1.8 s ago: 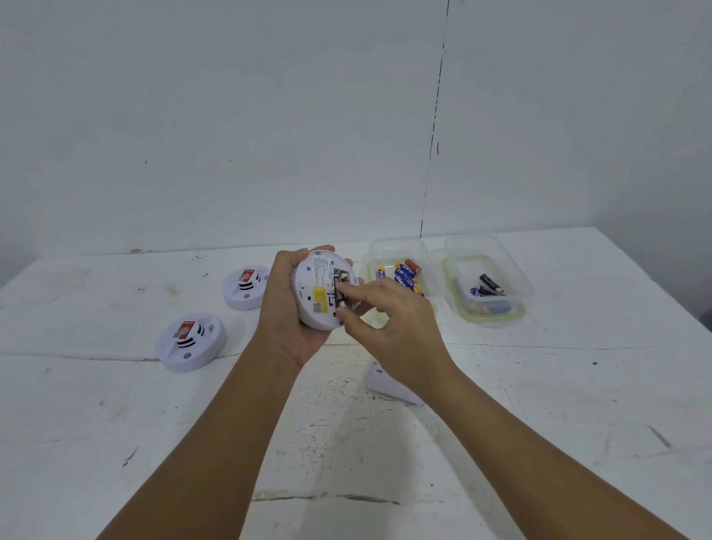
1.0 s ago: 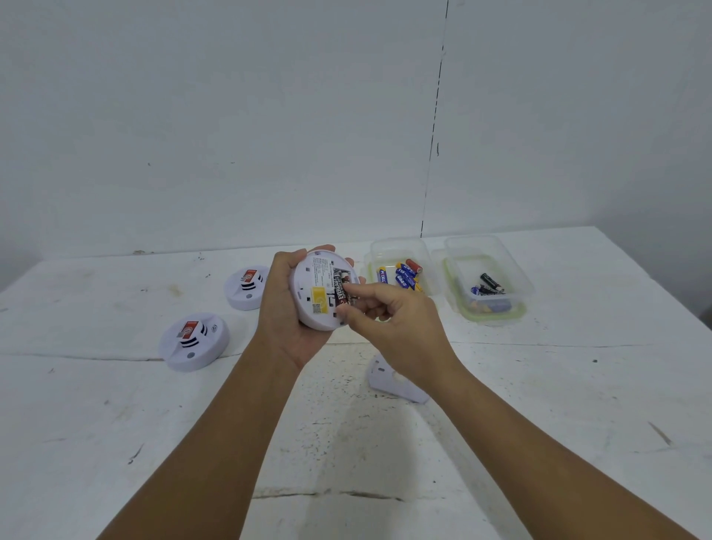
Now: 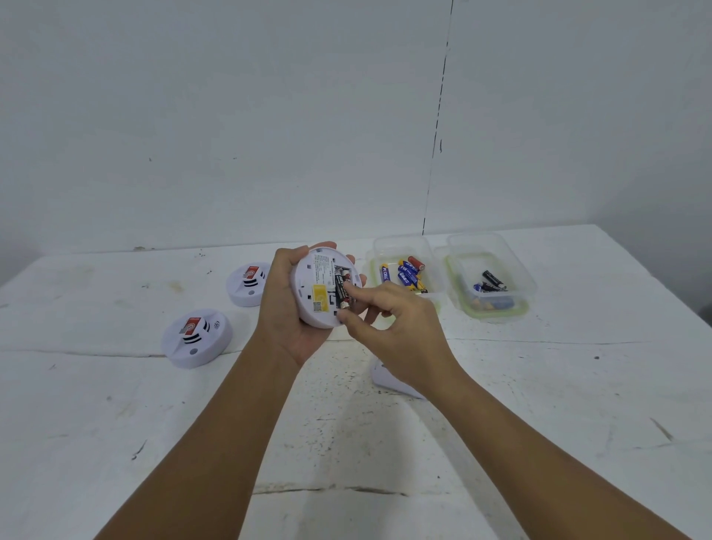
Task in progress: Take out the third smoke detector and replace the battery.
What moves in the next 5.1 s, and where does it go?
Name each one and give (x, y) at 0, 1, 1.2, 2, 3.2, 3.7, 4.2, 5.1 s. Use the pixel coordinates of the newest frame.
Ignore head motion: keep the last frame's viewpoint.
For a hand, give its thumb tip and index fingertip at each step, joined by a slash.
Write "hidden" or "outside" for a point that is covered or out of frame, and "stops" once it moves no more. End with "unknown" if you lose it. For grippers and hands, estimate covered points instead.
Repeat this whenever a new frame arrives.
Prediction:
white round smoke detector: (325, 287) (319, 293) (321, 299) (322, 300) (326, 303) (331, 309) (334, 308) (346, 305)
white mounting plate: (396, 380) (396, 380) (396, 380) (396, 380) (363, 307) (338, 310) (338, 309) hidden
black AA battery: (340, 292) (334, 296) (336, 301) (336, 301) (340, 320) hidden hidden hidden
left hand: (312, 251)/(339, 251) (310, 257)/(334, 259) (313, 263)/(337, 266) (315, 263)/(336, 270) (317, 260)/(346, 267) (328, 262)/(358, 274) (329, 261)/(362, 276) (343, 272)/(354, 272)
right hand: (345, 313)/(344, 284) (341, 308)/(333, 293) (339, 313)/(339, 303) (339, 308)/(335, 293) (359, 330)/(354, 280) (342, 329)/(332, 292) (341, 328)/(329, 298) (352, 301)/(352, 277)

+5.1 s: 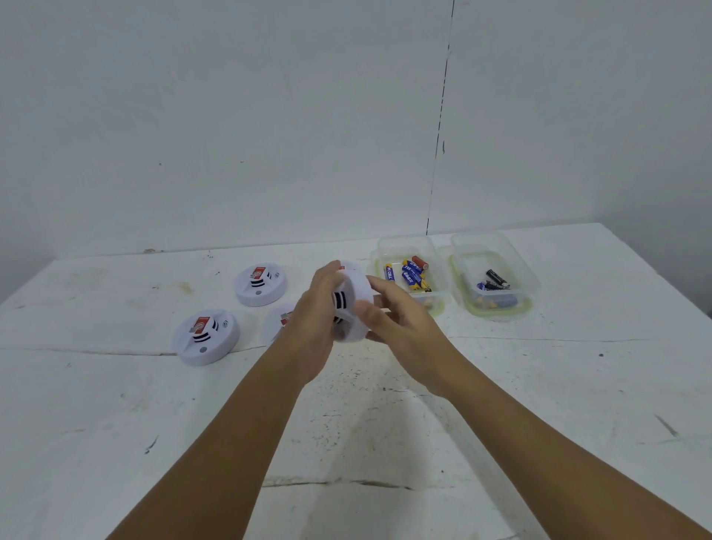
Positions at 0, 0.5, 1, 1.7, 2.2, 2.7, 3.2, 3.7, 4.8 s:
white round smoke detector: (350, 303) (374, 326) (372, 343) stops
left hand: (348, 271)/(358, 271) (348, 321)/(348, 312) (351, 341)/(358, 322) (349, 343)/(353, 320) stops
right hand: (357, 299)/(357, 276) (399, 331)/(387, 303) (377, 369)/(392, 303) (379, 374)/(382, 315) (377, 375)/(390, 312) (376, 376)/(387, 313) (376, 378)/(387, 314) (376, 376)/(389, 312) (380, 376)/(383, 315)

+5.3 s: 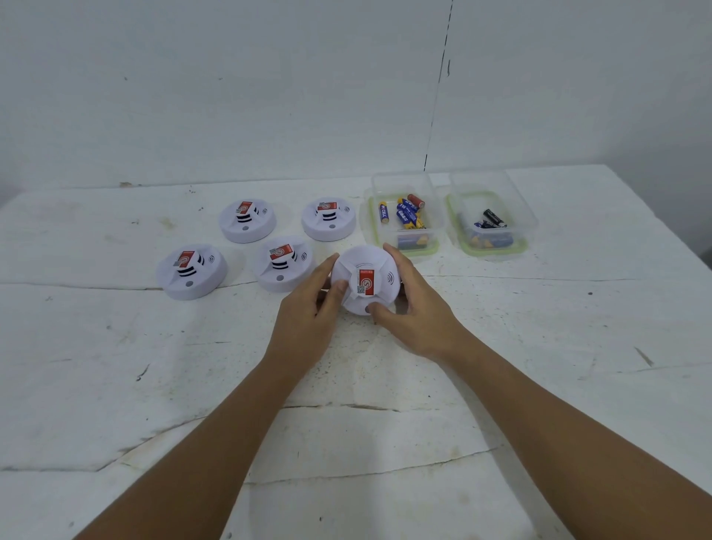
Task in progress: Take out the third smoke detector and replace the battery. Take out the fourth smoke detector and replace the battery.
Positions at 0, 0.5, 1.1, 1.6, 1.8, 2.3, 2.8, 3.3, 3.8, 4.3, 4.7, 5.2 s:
white round smoke detector: (366, 281) (366, 280) (366, 280) (366, 281) (366, 280) (365, 280) (365, 280) (366, 281) (310, 244) (141, 214) (158, 231) (157, 231)
left hand: (341, 280)/(342, 256) (341, 280)/(343, 256) (341, 279)/(341, 256) (341, 279)/(341, 256) (341, 279)/(341, 256) (341, 279)/(340, 255) (340, 280)/(340, 256) (342, 280)/(344, 256) (272, 238)/(288, 217) (100, 206)/(119, 203) (126, 220)/(138, 222) (116, 214)/(108, 214)
right hand: (368, 309)/(380, 248) (370, 310)/(380, 248) (369, 309)/(383, 246) (369, 311)/(380, 248) (367, 310)/(377, 247) (369, 311)/(378, 249) (368, 311)/(376, 248) (368, 309)/(377, 245) (315, 267)/(320, 208) (190, 208)/(201, 186) (221, 228)/(215, 201) (239, 240)/(234, 204)

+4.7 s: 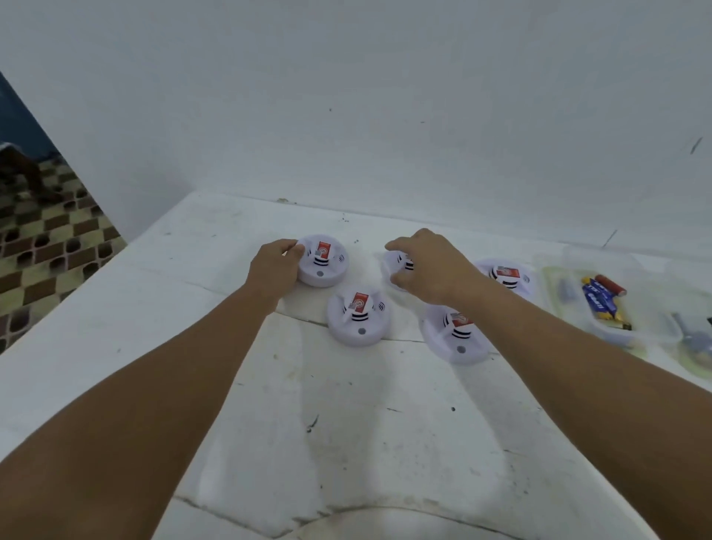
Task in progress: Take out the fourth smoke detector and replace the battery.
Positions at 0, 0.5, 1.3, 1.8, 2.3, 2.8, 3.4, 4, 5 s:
white round smoke detector: (403, 266) (405, 266) (489, 309) (550, 381) (549, 366) (558, 363) (549, 364) (555, 370) (515, 347)
white mounting plate: hidden hidden (553, 332) (633, 412) (654, 400) (669, 397) (671, 403) (673, 410) (690, 396)
left hand: (300, 245)/(304, 246) (293, 237)/(282, 234) (512, 312)/(469, 309) (581, 354)/(608, 365) (592, 336)/(625, 353) (595, 323)/(627, 346) (591, 316)/(618, 343) (598, 329)/(630, 354) (551, 314)/(575, 324)
right hand: (394, 275)/(389, 244) (404, 288)/(400, 247) (558, 280)/(518, 296) (638, 373)/(630, 352) (594, 408)/(608, 345) (605, 402)/(616, 340) (605, 404)/(614, 342) (606, 414)/(611, 348) (629, 405)/(640, 358)

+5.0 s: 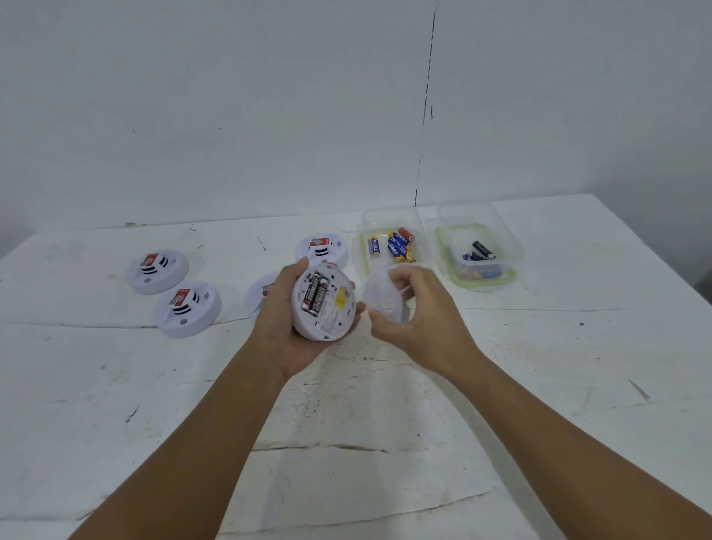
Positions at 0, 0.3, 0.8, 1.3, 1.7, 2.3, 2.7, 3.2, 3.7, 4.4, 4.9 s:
white round smoke detector: (324, 302) (325, 302) (337, 293) (342, 300) (343, 308) (342, 308) (339, 305) (339, 299) (339, 294) (347, 301) (347, 298)
white mounting plate: (383, 296) (384, 331) (378, 334) stops
black AA battery: (319, 297) (320, 297) (336, 288) (339, 294) (335, 301) (348, 287) (368, 274) (364, 292) (370, 298) (373, 286) (371, 292)
black AA battery: (310, 293) (312, 293) (327, 285) (331, 291) (330, 299) (335, 305) (326, 298) (330, 293) (329, 285) (338, 287) (339, 281)
left hand: (311, 264)/(340, 268) (306, 262)/(334, 266) (325, 255)/(354, 259) (332, 260)/(359, 265) (331, 267)/(363, 274) (332, 268)/(365, 276) (324, 264)/(354, 269) (329, 259)/(354, 265) (326, 255)/(351, 260) (337, 258)/(363, 269) (336, 256)/(358, 267)
right hand: (370, 318)/(386, 281) (374, 343)/(384, 308) (342, 301)/(348, 282) (336, 310)/(346, 280) (335, 320)/(350, 292) (342, 295)/(353, 283) (368, 276)/(356, 266) (341, 279)/(340, 273) (333, 296)/(336, 272) (342, 305)/(347, 284) (340, 290)/(340, 276)

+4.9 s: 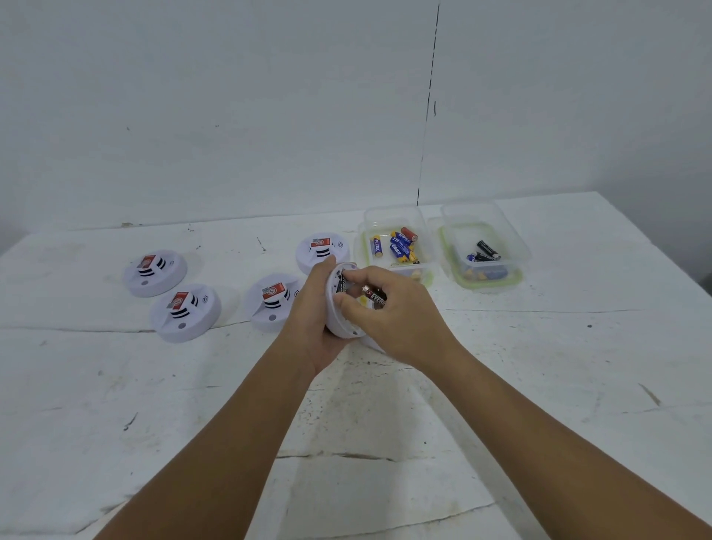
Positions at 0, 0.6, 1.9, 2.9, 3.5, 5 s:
white round smoke detector: (349, 301) (375, 277) (379, 255) (347, 265) (340, 267) (357, 306)
black AA battery: (375, 295) (414, 269) (474, 241) stops
black AA battery: (342, 284) (396, 263) (476, 249) hidden hidden (462, 240)
blue and yellow AA battery: hidden hidden hidden (393, 249) (380, 206) (356, 292)
left hand: (337, 258)/(361, 269) (367, 233)/(393, 249) (368, 212)/(387, 223) (335, 224)/(352, 235) (327, 228)/(349, 237) (337, 262)/(373, 268)
right hand: (343, 294)/(342, 279) (396, 280)/(394, 273) (489, 230)/(490, 201) (411, 246)/(398, 250) (388, 201)/(376, 207) (358, 297)/(361, 277)

